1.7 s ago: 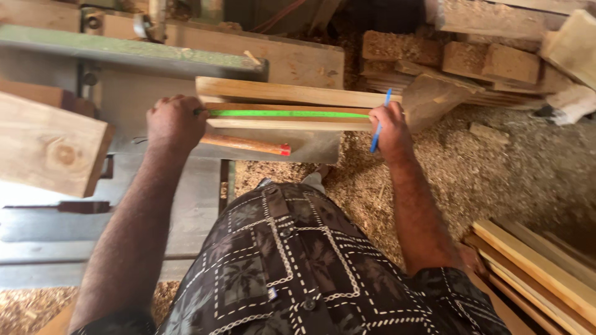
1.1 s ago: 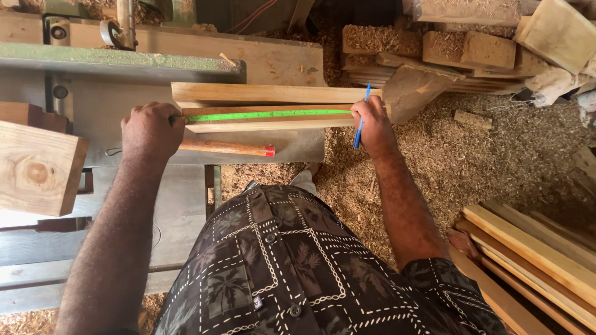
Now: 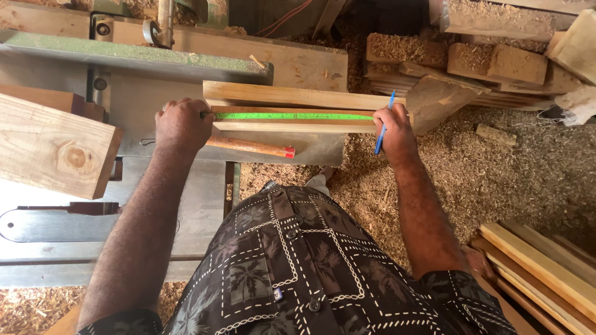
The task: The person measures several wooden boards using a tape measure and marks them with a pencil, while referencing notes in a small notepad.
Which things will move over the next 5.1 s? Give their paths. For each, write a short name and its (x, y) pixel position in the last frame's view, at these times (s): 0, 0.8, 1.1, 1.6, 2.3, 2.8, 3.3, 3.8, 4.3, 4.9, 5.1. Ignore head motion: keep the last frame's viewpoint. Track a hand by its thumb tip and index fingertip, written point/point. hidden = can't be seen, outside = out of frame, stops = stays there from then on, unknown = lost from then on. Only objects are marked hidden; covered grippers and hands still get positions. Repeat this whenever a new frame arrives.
tape measure with green blade: (287, 115) (288, 116) (285, 116) (301, 110) (298, 112) (295, 116) (294, 113) (293, 113) (287, 112) stops
blue pen: (385, 123) (385, 124) (385, 122) (441, 116) (432, 130) (424, 130) (418, 126) (431, 132) (409, 129) (396, 124) (395, 125)
left hand: (211, 119)/(207, 115) (211, 118)/(208, 114) (209, 118)/(206, 115) (217, 117)/(210, 100) (198, 110)/(196, 103) (197, 115)/(195, 109) (198, 115)/(197, 108) (196, 114)/(198, 108) stops
right hand: (373, 117)/(375, 116) (374, 118)/(377, 116) (374, 118)/(377, 116) (421, 109)/(420, 104) (416, 118)/(417, 114) (409, 118)/(411, 116) (403, 113)/(407, 110) (424, 114)/(424, 106) (393, 121)/(388, 117) (375, 121)/(373, 118) (374, 121)/(372, 118)

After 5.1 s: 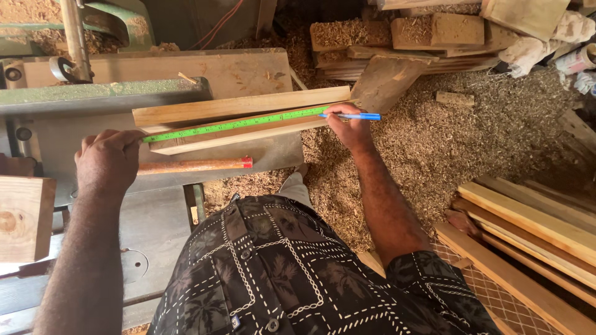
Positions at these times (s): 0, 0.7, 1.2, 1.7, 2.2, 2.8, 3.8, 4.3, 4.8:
tape measure with green blade: (238, 124) (239, 124) (238, 124) (239, 126) (240, 125) (240, 125) (242, 124) (246, 123) (254, 122)
blue pen: (351, 116) (352, 116) (351, 115) (351, 115) (352, 115) (359, 113) (359, 114) (384, 111) (346, 123)
right hand: (329, 116)/(327, 114) (330, 117)/(328, 114) (330, 117)/(327, 115) (330, 117)/(328, 114) (331, 117)/(328, 115) (335, 117)/(332, 117) (339, 107)/(336, 103) (369, 95)/(361, 94) (328, 113)/(326, 111)

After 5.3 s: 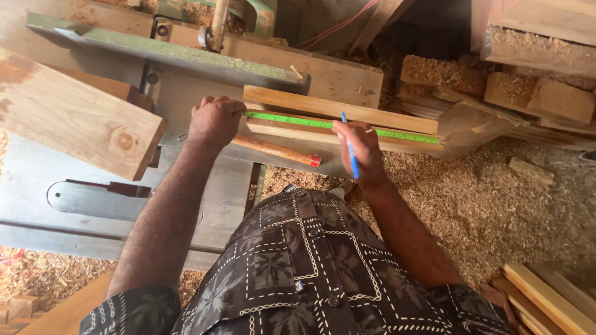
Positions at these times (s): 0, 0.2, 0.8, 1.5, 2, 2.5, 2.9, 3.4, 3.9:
blue pen: (350, 145) (343, 140) (345, 135) (344, 136) (342, 136) (343, 135) (344, 135) (348, 138) (337, 141)
right hand: (337, 133)/(334, 123) (334, 134)/(332, 120) (332, 129)/(332, 123) (331, 128)/(329, 125) (328, 128)/(328, 125) (329, 128)/(328, 125) (330, 130)/(329, 123) (331, 130)/(324, 122) (321, 136)/(323, 134)

